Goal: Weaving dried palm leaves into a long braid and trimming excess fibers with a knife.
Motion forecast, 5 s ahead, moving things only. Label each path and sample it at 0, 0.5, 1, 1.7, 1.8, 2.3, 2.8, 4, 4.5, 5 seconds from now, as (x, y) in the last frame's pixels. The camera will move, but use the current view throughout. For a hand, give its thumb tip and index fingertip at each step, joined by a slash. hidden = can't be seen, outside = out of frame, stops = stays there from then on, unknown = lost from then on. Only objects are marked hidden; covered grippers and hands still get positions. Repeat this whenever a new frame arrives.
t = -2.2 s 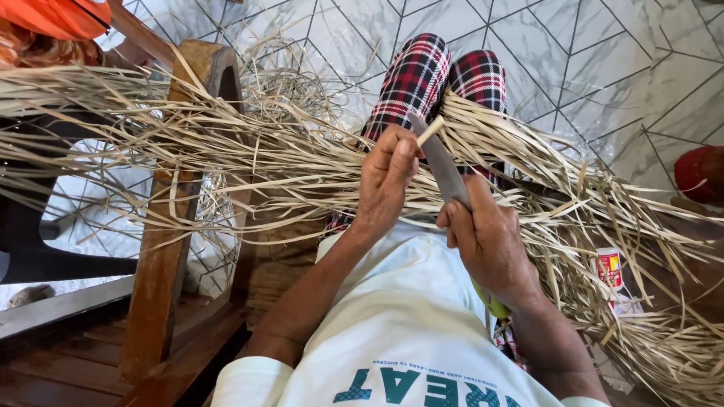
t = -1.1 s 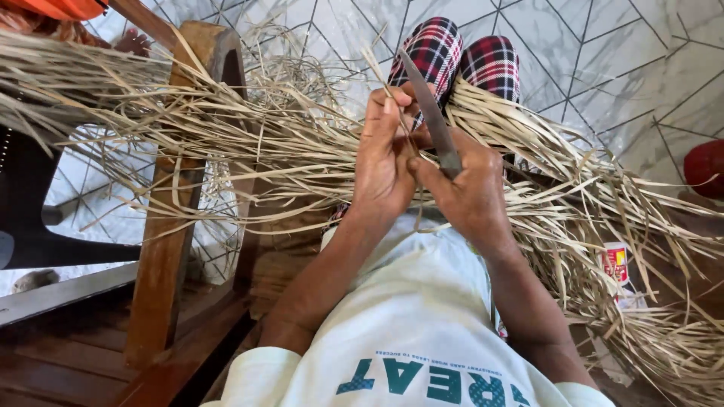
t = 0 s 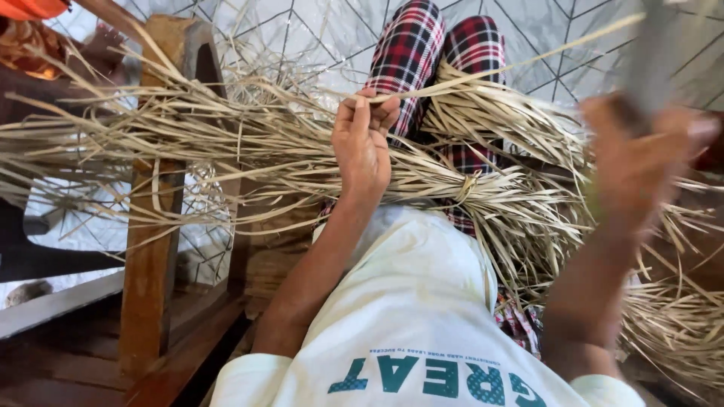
knife with yellow-green handle: (639, 107) (489, 120) (515, 130) (510, 145) (511, 144) (499, 144) (500, 147) hidden (620, 150) (466, 194)
long dried palm leaf strip: (436, 87) (442, 128) (448, 122) (474, 136) (473, 135) (471, 132) (471, 132) (556, 146) (498, 96) (463, 93)
left hand: (361, 99)/(370, 95) (410, 147)/(426, 140) (377, 126)/(389, 118) (449, 139)/(458, 133) (450, 141)/(462, 133) (451, 141)/(457, 133) (448, 146)/(446, 144) (399, 128)/(402, 138) (408, 125)/(411, 132) (408, 116)/(413, 133)
right hand: (591, 100)/(631, 96) (453, 111)/(456, 114) (493, 113)/(481, 112) (464, 139)/(465, 131) (465, 139)/(466, 131) (449, 143)/(465, 137) (452, 139)/(465, 138) unknown

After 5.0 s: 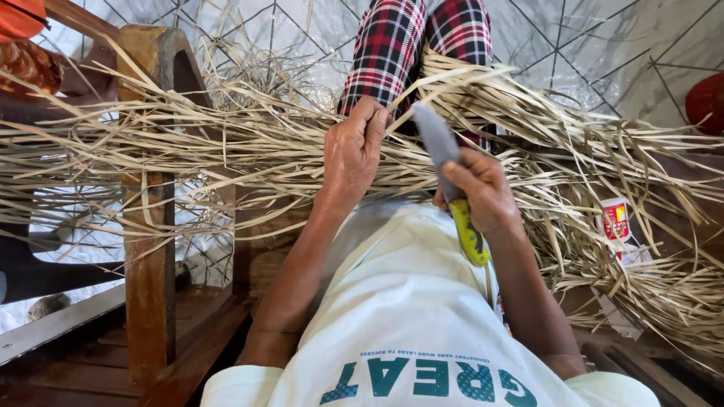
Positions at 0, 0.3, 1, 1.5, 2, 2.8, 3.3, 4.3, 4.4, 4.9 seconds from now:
knife with yellow-green handle: (451, 184) (500, 153) (442, 155) (444, 139) (517, 111) (438, 103) (548, 107) (463, 133) (466, 129) (576, 95)
long dried palm leaf strip: (436, 79) (444, 79) (472, 106) (499, 107) (461, 100) (415, 107) (464, 95) (444, 141) (442, 148) (462, 126)
left hand: (381, 108)/(389, 126) (393, 115)/(399, 130) (413, 135)/(403, 148) (400, 143)/(397, 156) (377, 105)/(375, 115) (411, 112)/(400, 97) (406, 115)/(394, 132) (440, 149)/(440, 155) (432, 154)/(430, 166) (359, 171)/(349, 183)
right hand: (448, 167)/(443, 168) (501, 144)/(493, 139) (421, 140)/(423, 145) (413, 120)/(424, 140) (507, 81)/(496, 94) (424, 83)/(433, 111) (533, 81)/(515, 93) (441, 120)/(460, 143) (448, 115)/(465, 139) (560, 69)/(585, 99)

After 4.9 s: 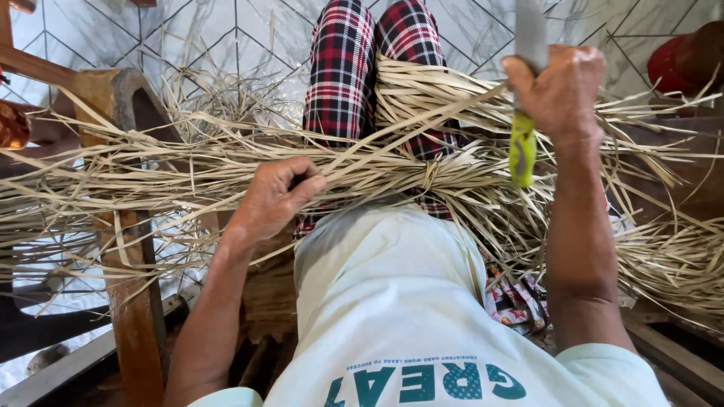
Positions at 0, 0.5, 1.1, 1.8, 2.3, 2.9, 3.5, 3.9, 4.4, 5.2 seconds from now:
knife with yellow-green handle: (526, 81) (629, 79) (348, 135) (406, 93) (508, 76) (334, 151) (383, 119) (454, 106) (447, 98) (478, 150)
long dried palm leaf strip: (419, 127) (433, 124) (424, 125) (334, 139) (361, 114) (397, 121) (280, 166) (253, 171) (404, 96) (426, 92)
left hand: (322, 184)/(314, 197) (256, 177)/(247, 192) (324, 157)/(325, 164) (267, 185)/(257, 206) (236, 168)/(229, 189) (308, 161)/(301, 172) (183, 209)/(176, 230) (61, 234)/(58, 240) (379, 109)/(373, 89) (396, 116)/(396, 118)
right hand: (507, 59)/(535, 84) (627, 42)/(629, 73) (325, 134)/(337, 135) (387, 80)/(405, 90) (500, 25)/(519, 35) (307, 142)/(334, 160) (363, 109)/(378, 125) (434, 85)/(451, 96) (430, 66)/(454, 92) (477, 120)/(459, 137)

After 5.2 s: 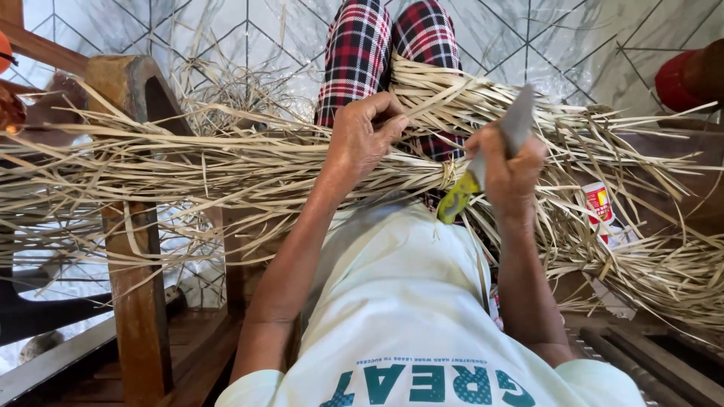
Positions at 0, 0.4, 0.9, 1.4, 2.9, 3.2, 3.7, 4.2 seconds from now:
knife with yellow-green handle: (490, 156) (451, 155) (417, 130) (439, 127) (412, 128) (400, 132) (461, 108) (572, 97)
long dried palm leaf strip: (441, 96) (435, 118) (398, 133) (411, 142) (384, 128) (383, 134) (408, 136) (435, 133)
left hand: (409, 118)/(410, 120) (404, 141)/(396, 140) (396, 144)/(396, 143) (393, 147)/(391, 166) (374, 134)/(373, 155) (381, 138)/(382, 155) (364, 161)/(362, 180) (301, 182)/(299, 197)
right hand: (490, 126)/(471, 143) (430, 138)/(429, 150) (395, 117)/(408, 140) (419, 97)/(433, 121) (388, 112)/(394, 124) (379, 116)/(386, 144) (441, 78)/(467, 108) (557, 56)/(582, 82)

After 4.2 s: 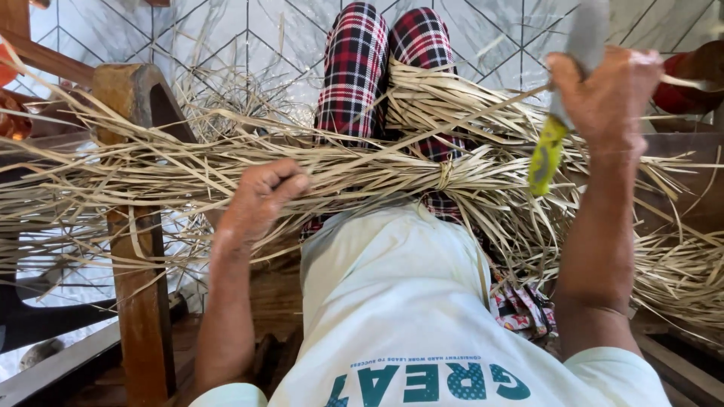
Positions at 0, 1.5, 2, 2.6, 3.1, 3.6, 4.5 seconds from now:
knife with yellow-green handle: (568, 96) (375, 203) (363, 176) (355, 149) (368, 115) (361, 112) (403, 119)
long dried palm leaf strip: (436, 132) (336, 103) (358, 132) (341, 129) (341, 112) (333, 110) (322, 101)
left hand: (307, 182)/(304, 196) (305, 128)/(317, 147) (330, 135)/(336, 136) (327, 132)/(326, 135) (346, 144)/(352, 142) (329, 96)/(337, 97) (234, 83)/(245, 84)
right hand: (552, 56)/(577, 81) (381, 198)/(370, 193) (348, 154)/(344, 154) (341, 126)/(343, 150) (356, 100)/(361, 101) (337, 111)/(348, 107) (400, 104)/(393, 139)

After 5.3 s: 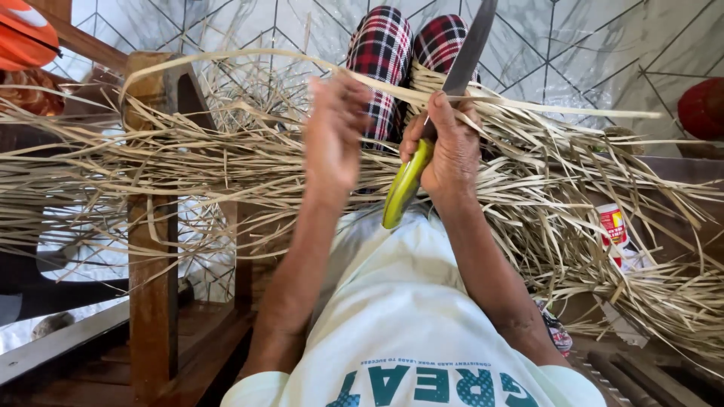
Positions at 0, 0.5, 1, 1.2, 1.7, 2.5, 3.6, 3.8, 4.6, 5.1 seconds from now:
knife with yellow-green handle: (441, 111) (410, 110) (415, 112) (420, 116) (453, 117) (400, 115) (550, 191) (630, 189) (367, 138) (384, 121)
long dried palm leaf strip: (390, 89) (383, 104) (361, 93) (353, 90) (382, 76) (381, 97) (369, 92) (365, 90) (329, 102) (354, 113)
left hand: (320, 71)/(340, 80) (357, 86)/(375, 93) (315, 65)/(332, 69) (292, 58)/(306, 62) (290, 55)/(307, 56) (341, 78)/(365, 81) (227, 50)/(244, 47) (243, 48)/(259, 45) (295, 100)/(316, 88) (305, 102)/(325, 103)
right hand: (437, 96)/(434, 116) (395, 101)/(403, 105) (401, 108)/(401, 121) (408, 113)/(412, 120) (455, 117)/(445, 115) (392, 100)/(390, 120) (577, 135)/(565, 158) (670, 160)/(654, 176) (356, 129)/(359, 128) (379, 109)/(376, 111)

